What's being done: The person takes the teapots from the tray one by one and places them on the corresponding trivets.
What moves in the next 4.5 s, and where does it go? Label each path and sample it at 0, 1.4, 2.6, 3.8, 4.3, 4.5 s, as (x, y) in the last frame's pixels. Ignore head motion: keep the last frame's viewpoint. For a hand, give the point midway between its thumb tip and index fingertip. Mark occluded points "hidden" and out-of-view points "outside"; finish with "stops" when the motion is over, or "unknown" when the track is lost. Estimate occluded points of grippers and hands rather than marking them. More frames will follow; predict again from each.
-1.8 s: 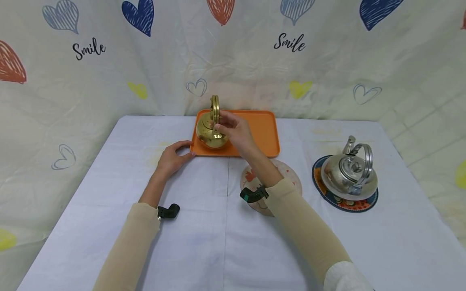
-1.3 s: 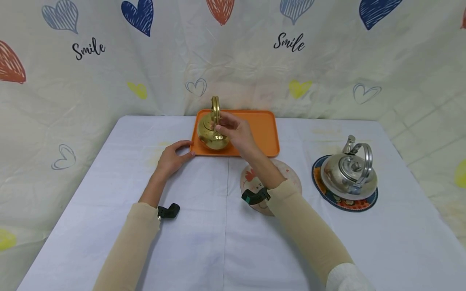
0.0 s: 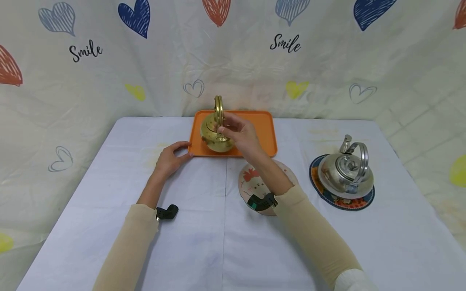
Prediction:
gold teapot: (217, 132) (222, 132) (227, 133) (236, 138) (242, 139) (244, 139)
right hand: (223, 121) (230, 121) (237, 123) (248, 128) (254, 128) (256, 128)

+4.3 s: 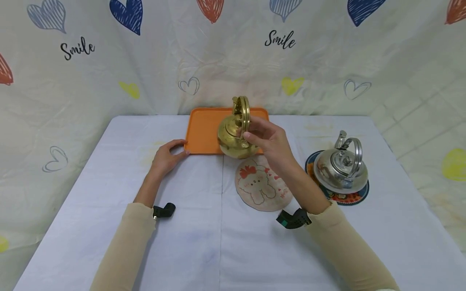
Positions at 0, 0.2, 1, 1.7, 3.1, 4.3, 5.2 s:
gold teapot: (237, 136) (239, 137) (245, 139) (250, 142) (261, 151) (267, 164) (264, 171)
right hand: (249, 125) (251, 126) (257, 128) (263, 130) (275, 140) (281, 150) (277, 163)

